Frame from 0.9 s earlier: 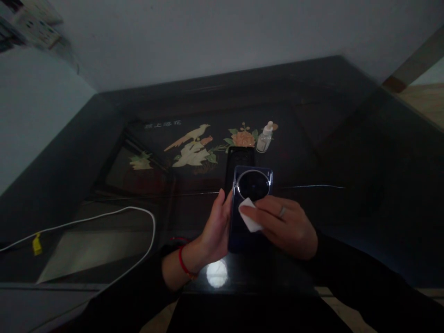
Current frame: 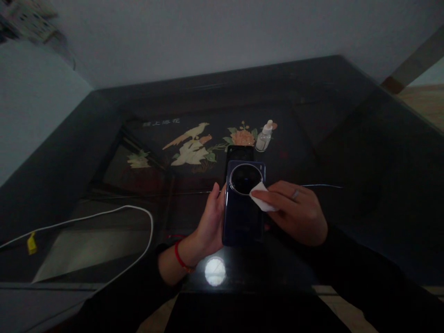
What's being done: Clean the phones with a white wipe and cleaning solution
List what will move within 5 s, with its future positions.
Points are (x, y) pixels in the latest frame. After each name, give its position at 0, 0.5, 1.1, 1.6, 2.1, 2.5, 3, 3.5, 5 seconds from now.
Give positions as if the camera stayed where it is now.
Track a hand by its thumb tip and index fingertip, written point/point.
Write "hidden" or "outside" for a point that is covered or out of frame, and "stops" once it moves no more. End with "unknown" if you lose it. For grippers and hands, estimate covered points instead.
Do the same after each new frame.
dark blue smartphone: (244, 202) (240, 201) (230, 195) (240, 203) (242, 206) (240, 206) (240, 206) (243, 211) (256, 236)
folded white wipe: (262, 197) (249, 235) (257, 230) (249, 223) (259, 204) (266, 196) (261, 213) (278, 192) (262, 200)
left hand: (221, 184)/(241, 176) (217, 183)/(239, 175) (206, 177)/(233, 169) (216, 185)/(236, 177) (217, 188)/(237, 179) (215, 188)/(235, 179) (216, 187)/(235, 178) (220, 191)/(241, 182) (242, 205)/(261, 196)
right hand: (262, 203)/(251, 199) (248, 230)/(240, 228) (253, 230)/(246, 225) (251, 219)/(244, 216) (255, 205)/(250, 201) (259, 202)/(253, 199) (257, 214)/(252, 211) (272, 196)/(264, 194) (272, 196)/(250, 193)

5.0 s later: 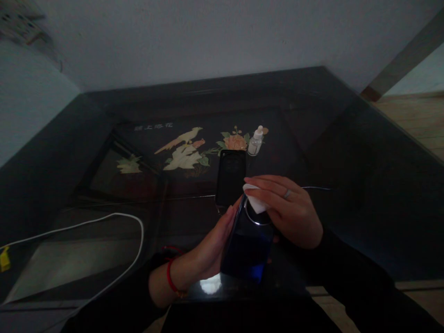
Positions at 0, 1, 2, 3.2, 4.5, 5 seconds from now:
dark blue smartphone: (250, 234) (248, 229) (237, 212) (247, 225) (238, 230) (234, 221)
folded white wipe: (255, 198) (253, 193) (265, 186) (257, 183) (256, 201) (277, 185)
left hand: (235, 204)/(255, 195) (230, 200)/(248, 191) (213, 191)/(231, 181) (226, 199)/(245, 189) (229, 209)/(245, 191) (214, 196)/(258, 208)
right hand: (264, 193)/(244, 192) (263, 193)/(243, 190) (268, 191)/(255, 184) (255, 188)/(244, 185) (256, 202)/(243, 200) (272, 190)/(260, 188)

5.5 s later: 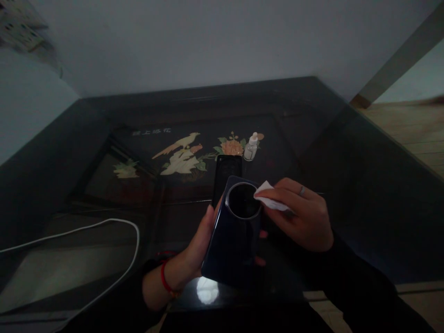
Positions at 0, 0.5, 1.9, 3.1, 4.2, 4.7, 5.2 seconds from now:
dark blue smartphone: (233, 229) (237, 236) (240, 236) (237, 233) (222, 206) (230, 194) (238, 187)
folded white wipe: (269, 196) (258, 195) (253, 198) (275, 188) (265, 177) stops
black phone case with charm: (226, 172) (226, 172) (226, 172) (226, 172) (226, 172) (219, 175) (214, 178)
left hand: (214, 203)/(249, 200) (224, 212)/(242, 195) (226, 213)/(242, 194) (216, 206)/(247, 197) (203, 187)/(230, 186) (220, 173)/(226, 158) (213, 177)/(211, 163)
right hand: (264, 201)/(254, 199) (258, 198)/(248, 195) (251, 203)/(242, 198) (266, 193)/(260, 192) (273, 169)/(263, 172) (226, 194)/(230, 201) (242, 180)/(241, 187)

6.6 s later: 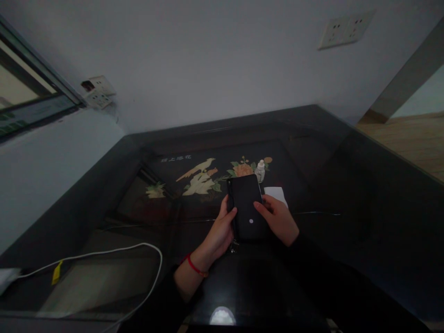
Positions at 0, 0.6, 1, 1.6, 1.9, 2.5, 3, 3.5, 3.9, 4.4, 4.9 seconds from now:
dark blue smartphone: (248, 206) (246, 209) (245, 210) (232, 202) (232, 203) (234, 203) (253, 217) (261, 225) (262, 225) (265, 216) (256, 210)
black phone case with charm: (232, 200) (244, 210) (245, 211) (232, 203) (232, 204) (234, 204) (254, 217) (261, 225) (262, 226) (265, 217) (256, 211)
left hand: (239, 206)/(232, 192) (246, 212)/(232, 193) (245, 212)/(233, 193) (233, 204)/(227, 192) (233, 204)/(226, 192) (235, 204)/(228, 194) (253, 218)/(248, 199) (261, 228)/(256, 204) (261, 229)/(256, 204) (260, 228)/(261, 213) (253, 219)/(252, 206)
right hand: (253, 203)/(253, 206) (251, 207)/(258, 212) (249, 207)/(264, 216) (247, 223)/(245, 220) (248, 223)/(247, 220) (248, 222)/(249, 222) (272, 188)/(262, 184) (271, 191)/(264, 193) (270, 193)/(265, 193) (280, 185)/(272, 183) (267, 195)/(269, 179)

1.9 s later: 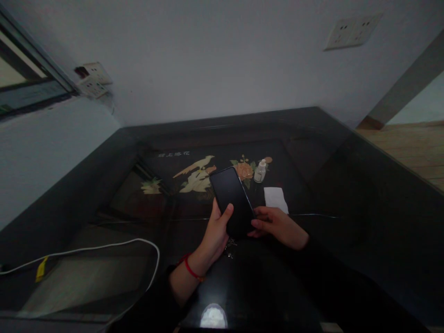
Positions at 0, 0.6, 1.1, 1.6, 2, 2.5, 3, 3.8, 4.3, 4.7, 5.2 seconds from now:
dark blue smartphone: (232, 202) (235, 202) (258, 216) (267, 224) (268, 225) (269, 216) (260, 210) (243, 197) stops
black phone case with charm: (232, 203) (235, 203) (258, 217) (267, 225) (268, 226) (269, 217) (259, 210) (243, 198) stops
left hand: (234, 203)/(226, 191) (235, 203)/(228, 192) (254, 218)/(248, 199) (262, 229)/(256, 204) (262, 229)/(257, 204) (261, 229)/(262, 213) (254, 219)/(252, 205) (239, 205)/(231, 192) (239, 204)/(229, 191) (241, 204)/(229, 190) (249, 220)/(235, 191)
right hand: (249, 223)/(247, 220) (248, 222)/(249, 222) (275, 188)/(263, 183) (274, 191)/(266, 192) (273, 192)/(266, 192) (283, 185)/(274, 183) (269, 195)/(270, 178) (245, 200)/(248, 193) (246, 201)/(250, 193) (248, 201)/(252, 194) (274, 201)/(275, 191)

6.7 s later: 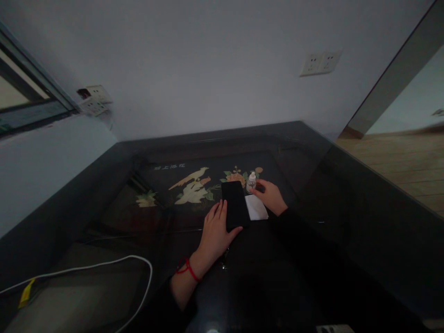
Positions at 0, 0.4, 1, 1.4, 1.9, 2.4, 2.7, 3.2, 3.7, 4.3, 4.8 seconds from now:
dark blue smartphone: (235, 204) (235, 204) (235, 204) (235, 204) (235, 204) (235, 205) (235, 205) (235, 205) (236, 205) (234, 206) (237, 216)
black phone case with charm: (235, 205) (235, 205) (235, 205) (235, 205) (235, 205) (235, 206) (235, 206) (235, 206) (236, 206) (234, 206) (237, 217)
left hand: (239, 227)/(226, 201) (238, 228)/(226, 201) (201, 197)/(204, 193) (189, 198)/(188, 207) (192, 196)/(197, 198) (218, 197)/(213, 188) (218, 197)/(215, 188) (217, 196)/(216, 189) (219, 196)/(219, 189) (224, 199)/(220, 189) (250, 188)/(249, 178)

